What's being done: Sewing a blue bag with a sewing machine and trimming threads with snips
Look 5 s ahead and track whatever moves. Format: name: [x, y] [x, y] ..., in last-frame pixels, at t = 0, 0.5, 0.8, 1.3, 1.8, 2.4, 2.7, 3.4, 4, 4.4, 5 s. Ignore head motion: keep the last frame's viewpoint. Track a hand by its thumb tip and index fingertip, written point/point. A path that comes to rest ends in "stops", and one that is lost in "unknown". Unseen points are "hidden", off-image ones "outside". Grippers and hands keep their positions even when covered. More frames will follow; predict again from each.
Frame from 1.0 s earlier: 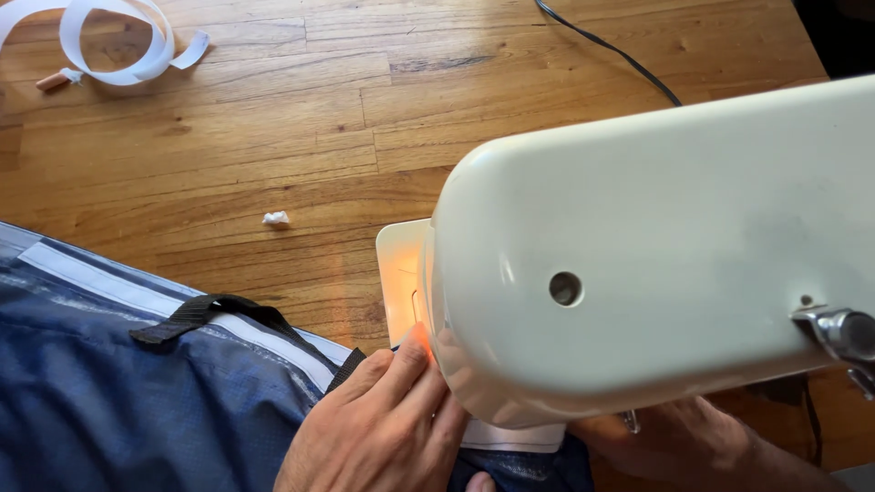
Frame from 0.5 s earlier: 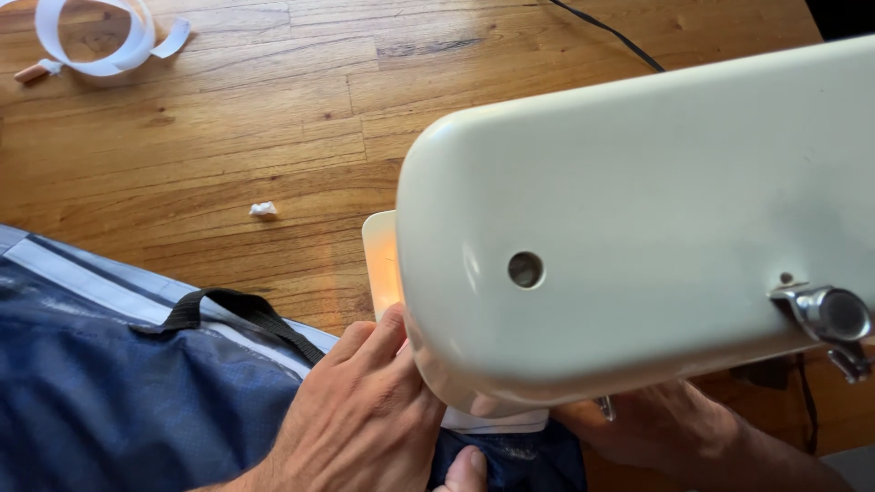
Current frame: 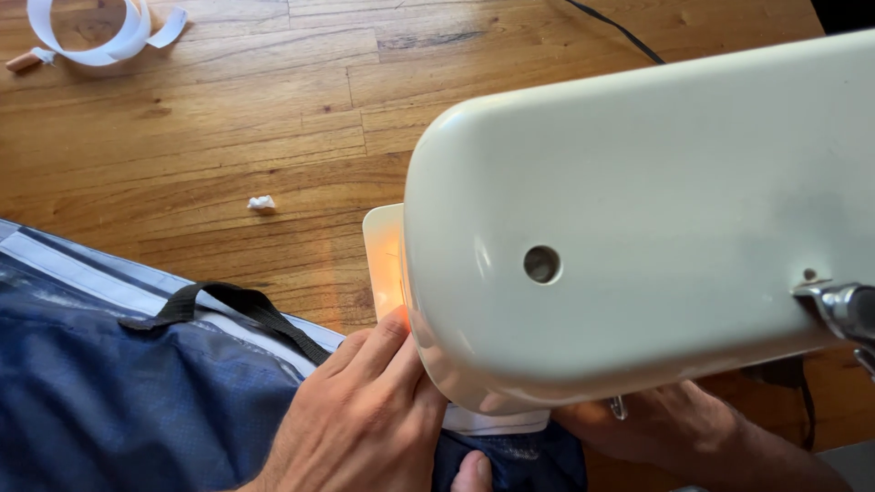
blue bag with white strip and black strap: [178, 383] [178, 384] [179, 389] [179, 379] [176, 383] [217, 388] [214, 399] [162, 383] [168, 399] [166, 408] [181, 390]
left hand: [491, 451]/[457, 345] [487, 449]/[456, 336] [488, 441]/[462, 354] [485, 437]/[463, 340] [488, 443]/[462, 342] [402, 85]/[521, 175] [412, 106]/[491, 185] [424, 407]/[423, 352] [457, 464]/[469, 367] [435, 429]/[441, 424] [440, 397]/[459, 413]
right hand: [547, 398]/[522, 374] [566, 382]/[544, 364] [580, 368]/[572, 380] [597, 404]/[575, 404] [579, 463]/[545, 424] [590, 369]/[576, 380] [591, 371]/[579, 350] [588, 375]/[562, 345] [541, 409]/[508, 356] [545, 407]/[505, 344] [556, 389]/[534, 372]

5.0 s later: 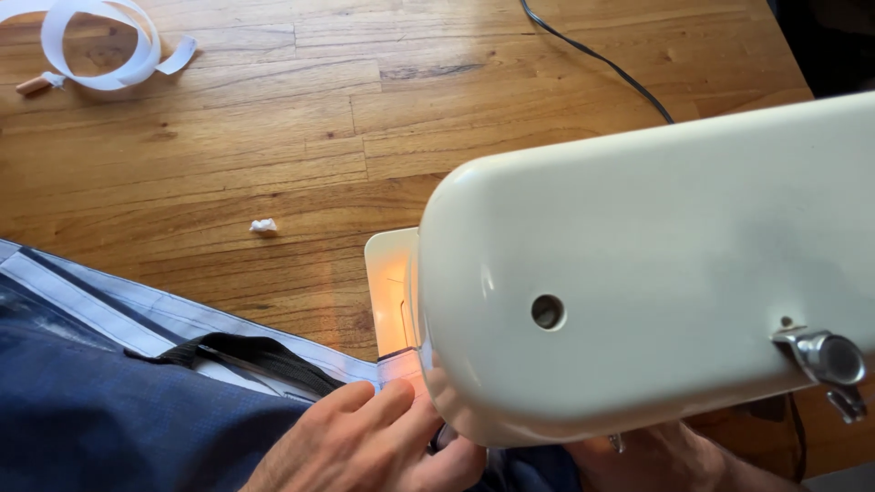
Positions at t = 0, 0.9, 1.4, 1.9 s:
left hand: [436, 418]/[455, 434] [435, 436]/[457, 426] [448, 442]/[468, 417] [454, 452]/[465, 422]
right hand: [549, 406]/[527, 390] [640, 453]/[635, 422] [581, 420]/[573, 398] [579, 434]/[533, 352]

